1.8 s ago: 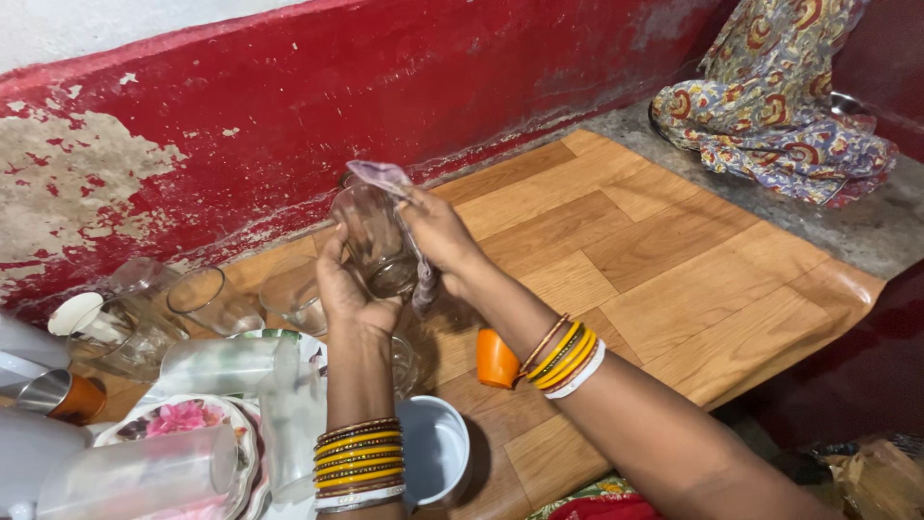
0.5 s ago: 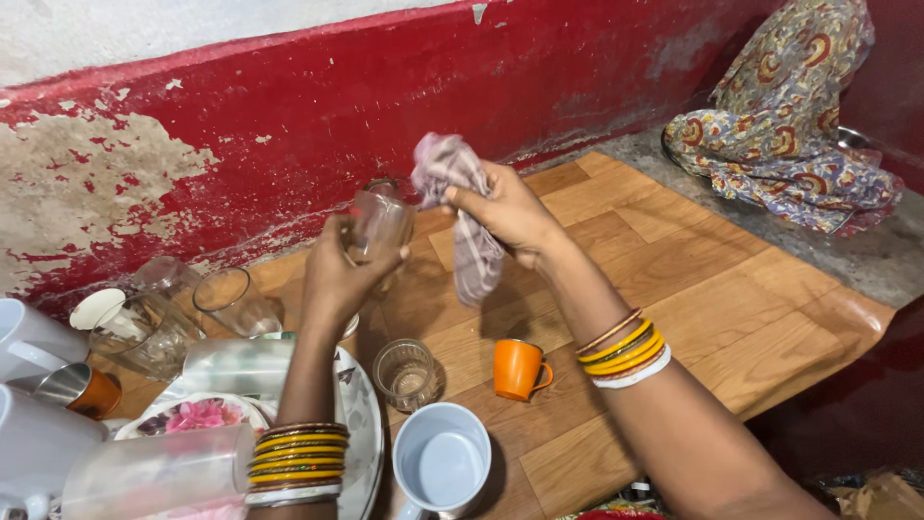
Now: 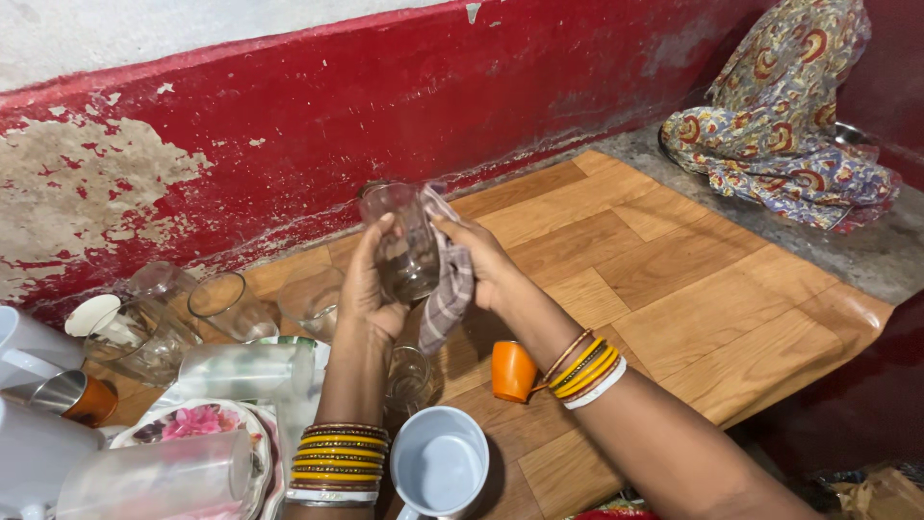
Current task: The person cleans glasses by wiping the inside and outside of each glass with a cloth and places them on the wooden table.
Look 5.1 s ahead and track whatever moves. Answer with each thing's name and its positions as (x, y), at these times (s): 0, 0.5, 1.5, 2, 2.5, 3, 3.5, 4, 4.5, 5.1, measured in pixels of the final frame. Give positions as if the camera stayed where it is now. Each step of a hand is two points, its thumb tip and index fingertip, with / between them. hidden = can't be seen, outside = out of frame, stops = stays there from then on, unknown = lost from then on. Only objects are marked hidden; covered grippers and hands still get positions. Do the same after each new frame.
purple checked cloth: (450, 274) (412, 199) (437, 316) stops
clear glass tumbler: (401, 243) (393, 249) (444, 221) (429, 210) (415, 196) stops
clear glass tumbler: (232, 309) (232, 309) (232, 309) (232, 309) (232, 309) (232, 309) (232, 309) (232, 309) (223, 302) (267, 258)
left hand: (388, 221)/(402, 223) (373, 216)/(398, 214) (397, 216)/(427, 222) (373, 203)/(385, 212) (363, 194)/(367, 200) (358, 200)/(373, 203) (287, 218)/(308, 228) (208, 282)/(200, 282) (214, 288)/(215, 283) (292, 259)/(267, 241)
right hand: (435, 217)/(421, 210) (412, 203)/(401, 172) (442, 243)/(437, 192) (430, 219)/(434, 172) (413, 204)/(419, 161) (417, 216)/(424, 160) (352, 244)/(342, 199) (246, 329)/(211, 287) (239, 302)/(228, 296) (263, 233)/(276, 231)

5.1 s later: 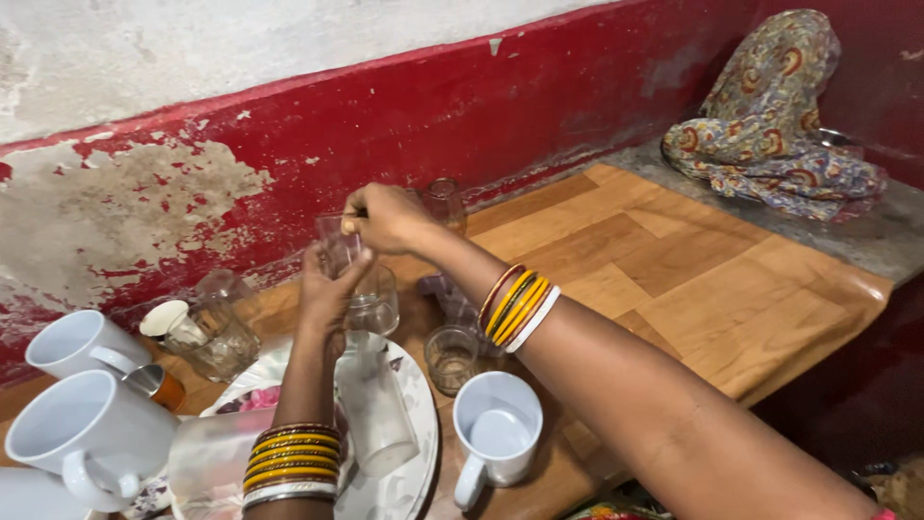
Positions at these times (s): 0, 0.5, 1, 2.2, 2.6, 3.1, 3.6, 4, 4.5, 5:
purple checked cloth: (450, 300) (490, 319) (479, 225) (433, 236) (424, 256) (457, 259) (458, 258) (474, 245) (459, 252) (486, 253)
clear glass tumbler: (344, 248) (398, 262) (425, 277) (431, 289) (411, 289) (404, 285) (384, 284) (388, 274) (425, 250) (426, 228)
left hand: (366, 248)/(339, 237) (420, 244)/(394, 251) (406, 244)/(422, 254) (396, 266)/(421, 252) (383, 258)/(407, 248) (373, 268)/(399, 252) (358, 276)/(387, 253) (369, 242)/(383, 243) (441, 265)/(416, 220) (422, 251)/(376, 214)
right hand: (343, 226)/(351, 225) (459, 287)/(458, 273) (480, 219)/(467, 206) (436, 249)/(418, 228) (420, 257)/(411, 237) (450, 237)/(440, 227) (447, 248)/(432, 227) (457, 238)/(448, 225) (447, 282)/(438, 253) (462, 231)/(432, 219)

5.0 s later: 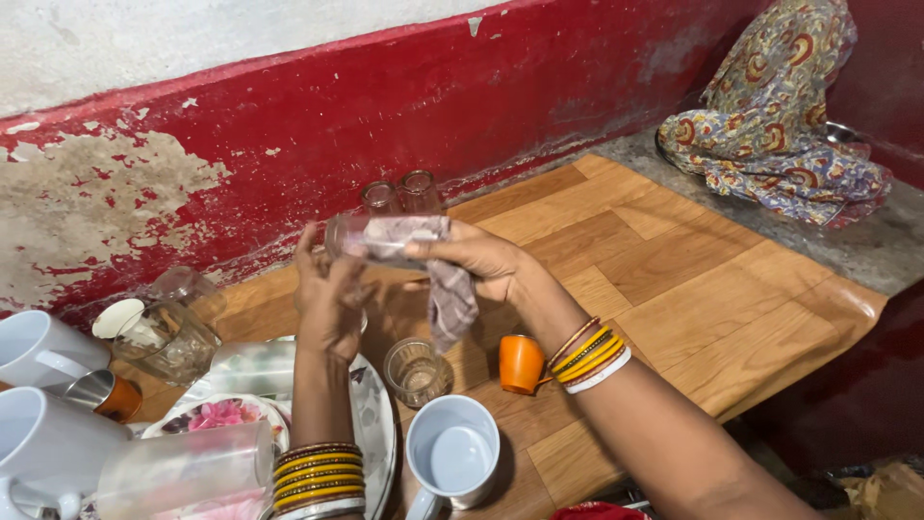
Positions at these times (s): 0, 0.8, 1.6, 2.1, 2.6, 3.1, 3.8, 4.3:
purple checked cloth: (436, 274) (391, 291) (422, 193) (396, 271) (356, 260) (359, 246) (413, 205) (395, 262)
clear glass tumbler: (378, 240) (348, 246) (366, 275) (379, 272) (334, 280) (326, 256) (363, 250) (375, 260)
left hand: (373, 265)/(327, 221) (321, 233)/(349, 222) (363, 241)/(363, 242) (344, 238)/(381, 233) (296, 257)/(341, 240) (309, 235)/(333, 222) (394, 271)/(344, 230) (400, 293)/(378, 223)
right hand: (412, 248)/(387, 229) (372, 282)/(344, 261) (408, 189)/(406, 190) (378, 228)/(374, 198) (390, 259)/(371, 242) (379, 268)/(351, 230) (417, 198)/(420, 178) (385, 326)/(375, 272)

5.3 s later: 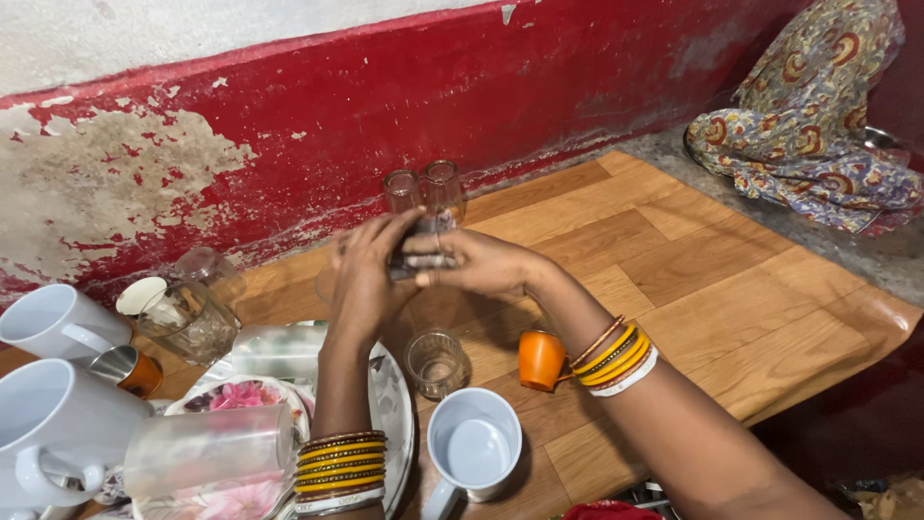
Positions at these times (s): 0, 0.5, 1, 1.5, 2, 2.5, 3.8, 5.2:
purple checked cloth: (419, 253) (398, 235) (399, 241) (391, 251) (421, 250) (378, 241) (448, 236) (480, 290)
clear glass tumbler: (397, 251) (390, 228) (388, 227) (378, 247) (404, 267) (382, 272) (419, 253) (428, 251)
left hand: (429, 288)/(417, 211) (357, 205)/(352, 198) (358, 207)/(353, 208) (348, 222)/(339, 230) (438, 290)/(411, 247) (355, 240)/(379, 238) (389, 246)/(421, 234) (393, 221)/(425, 228)
right hand: (419, 297)/(393, 257) (400, 247)/(377, 213) (401, 258)/(382, 230) (401, 282)/(374, 222) (420, 228)/(410, 238) (381, 290)/(370, 253) (450, 232)/(432, 217) (469, 271)/(462, 249)

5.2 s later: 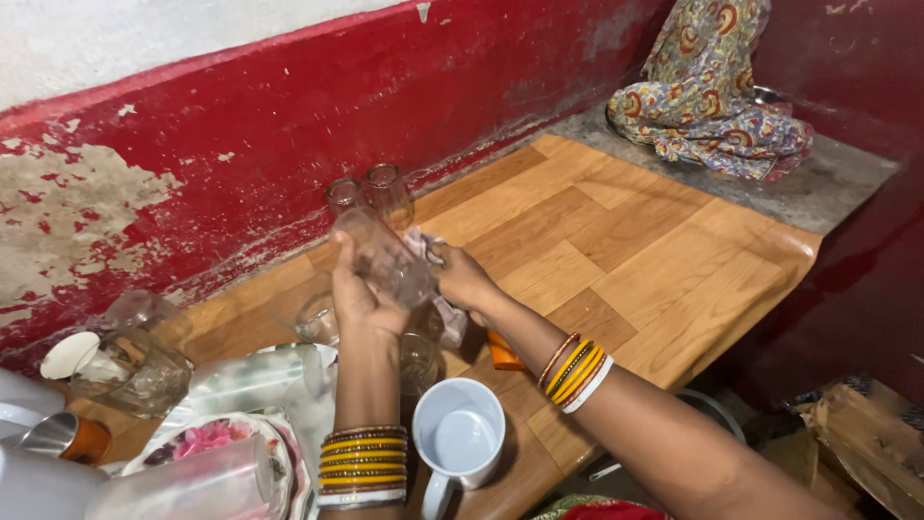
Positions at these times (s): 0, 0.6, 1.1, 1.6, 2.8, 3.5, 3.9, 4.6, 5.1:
purple checked cloth: (440, 289) (455, 322) stops
clear glass tumbler: (384, 257) (420, 224) (460, 185) (425, 183) (415, 183) stops
wide clear glass: (308, 313) (308, 313) (308, 313) (308, 313) (308, 313) (308, 313) (308, 313) (316, 313) (333, 321)
left hand: (343, 233)/(377, 235) (369, 228)/(381, 194) (407, 206)/(418, 221) (384, 204)/(405, 204) (359, 212)/(377, 216) (367, 223)/(379, 232) (338, 289)/(337, 290) (321, 318)/(304, 302) (325, 313)/(297, 293)
right hand: (428, 270)/(417, 250) (456, 238)/(439, 186) (454, 197)/(453, 165) (420, 192)/(422, 168) (409, 221)/(415, 212) (397, 255)/(390, 249) (372, 325)/(366, 310) (315, 327)/(319, 320) (342, 310)/(352, 299)

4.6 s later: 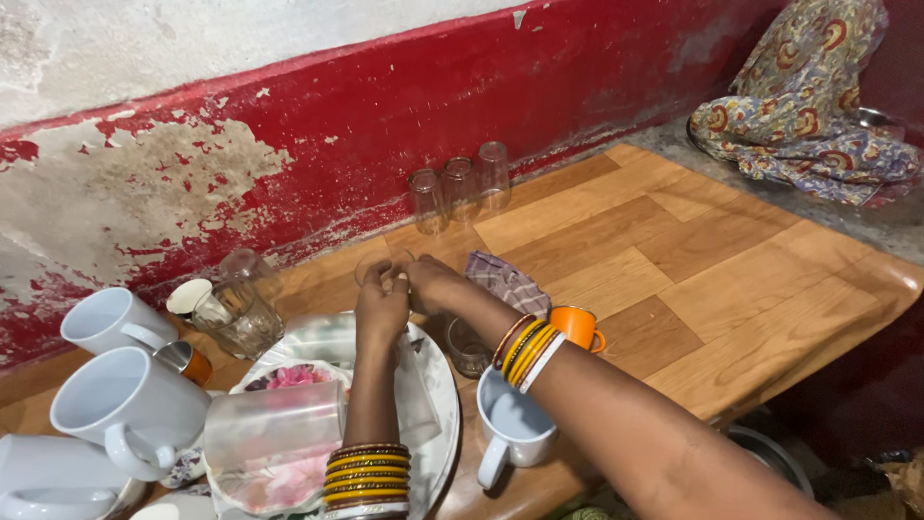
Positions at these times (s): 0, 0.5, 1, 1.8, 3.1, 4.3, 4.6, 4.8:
purple checked cloth: (505, 285) (505, 285) (505, 285) (508, 233) (480, 221) (474, 234) (501, 227) (511, 233)
wide clear glass: (393, 277) (406, 287) (421, 249) (422, 258) (460, 240) (424, 244) (426, 237) (444, 235)
left hand: (402, 276)/(388, 262) (407, 271)/(384, 252) (451, 246)/(381, 217) (414, 228)/(404, 251) (448, 204)/(470, 199) (386, 237)/(424, 218) (391, 215)/(424, 214) (437, 209)/(439, 212)
right hand: (395, 285)/(397, 282) (419, 274)/(427, 267) (456, 217)/(453, 215) (505, 220)/(500, 202) (485, 213)/(477, 182) (483, 251)/(474, 233) (505, 215)/(496, 200) (507, 219)/(499, 202)

